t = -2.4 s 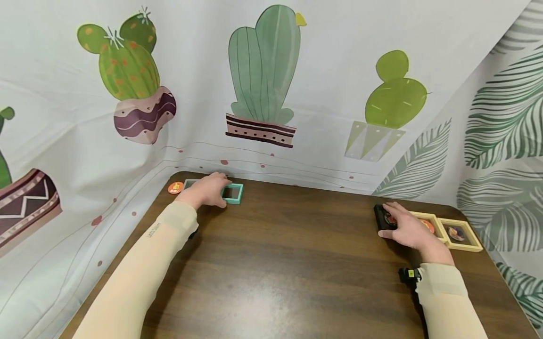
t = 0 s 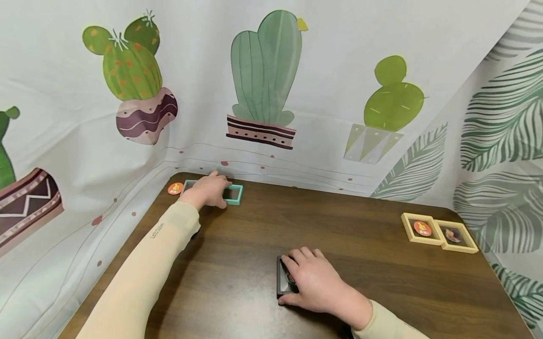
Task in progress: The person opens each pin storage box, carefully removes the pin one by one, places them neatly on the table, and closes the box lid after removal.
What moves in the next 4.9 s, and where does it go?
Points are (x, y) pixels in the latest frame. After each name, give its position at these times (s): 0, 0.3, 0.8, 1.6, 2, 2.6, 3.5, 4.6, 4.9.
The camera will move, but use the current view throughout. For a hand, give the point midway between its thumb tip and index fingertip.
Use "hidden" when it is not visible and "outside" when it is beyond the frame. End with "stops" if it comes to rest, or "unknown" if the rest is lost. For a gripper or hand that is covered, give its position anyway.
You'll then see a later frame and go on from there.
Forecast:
left hand: (223, 193) (223, 194) (223, 194) (223, 194) (230, 190) (255, 223) (273, 267) (274, 278) (275, 279)
right hand: (276, 276) (276, 278) (282, 281) (297, 277) stops

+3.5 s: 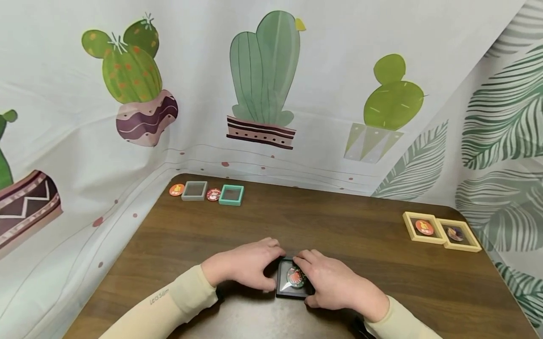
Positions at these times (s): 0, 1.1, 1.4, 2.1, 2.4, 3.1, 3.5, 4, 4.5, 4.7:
left hand: (274, 268) (275, 279) stops

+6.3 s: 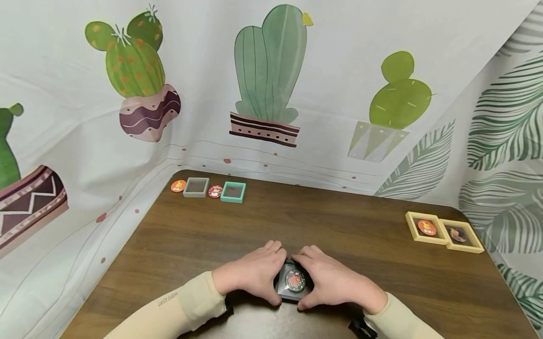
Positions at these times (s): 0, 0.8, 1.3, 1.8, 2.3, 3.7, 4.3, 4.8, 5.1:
black square pin box: (294, 281) (294, 280) (295, 276) (295, 272) (293, 274) (291, 264) (291, 261) (292, 263) (292, 269)
round green pin with red center: (294, 281) (294, 278) (296, 274) (296, 271) (294, 273) (291, 263) (292, 260) (292, 262) (292, 267)
left hand: (275, 281) (277, 280) (277, 278) (277, 276) (275, 278) (275, 273) (270, 272) (275, 263) (274, 269)
right hand: (288, 279) (295, 280) (295, 277) (297, 272) (296, 276) (299, 272) (298, 255) (294, 263) (294, 267)

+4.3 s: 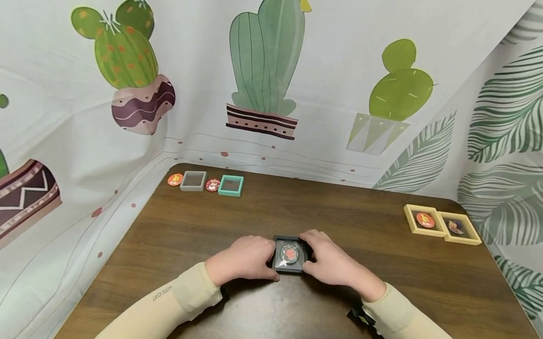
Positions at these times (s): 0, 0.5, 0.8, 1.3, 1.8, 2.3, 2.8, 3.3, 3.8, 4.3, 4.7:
round green pin with red center: (290, 254) (290, 256) (290, 261) (290, 262) (289, 266) (295, 263) stops
left hand: (268, 266) (273, 257) (272, 263) (271, 265) (274, 266) (284, 252) stops
right hand: (296, 249) (292, 257) (292, 261) (292, 262) (295, 253) (303, 240) (303, 234) (300, 235) (303, 250) (304, 255) (304, 255)

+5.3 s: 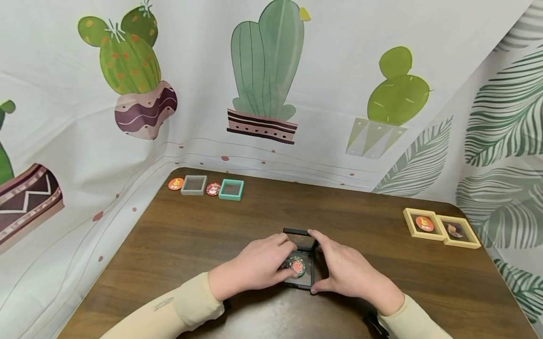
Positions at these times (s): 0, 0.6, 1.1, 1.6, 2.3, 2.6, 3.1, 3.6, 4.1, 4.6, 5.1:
round green pin with red center: (296, 267) (299, 268) (301, 271) (285, 266) (257, 206) (261, 195) (256, 192) (253, 192) stops
left hand: (289, 262) (290, 271) (289, 273) (278, 268) (254, 207) (256, 195) (249, 193) (246, 193) (256, 193) (285, 220) (283, 232)

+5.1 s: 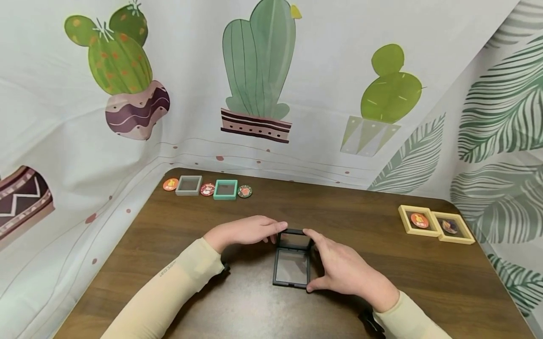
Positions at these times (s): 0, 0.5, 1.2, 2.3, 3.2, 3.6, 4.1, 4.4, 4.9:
left hand: (278, 231) (280, 238) (278, 260) (277, 269) stops
right hand: (300, 257) (299, 259) (298, 267) (297, 268) (306, 257) (351, 224) (395, 214) (402, 212) (400, 214)

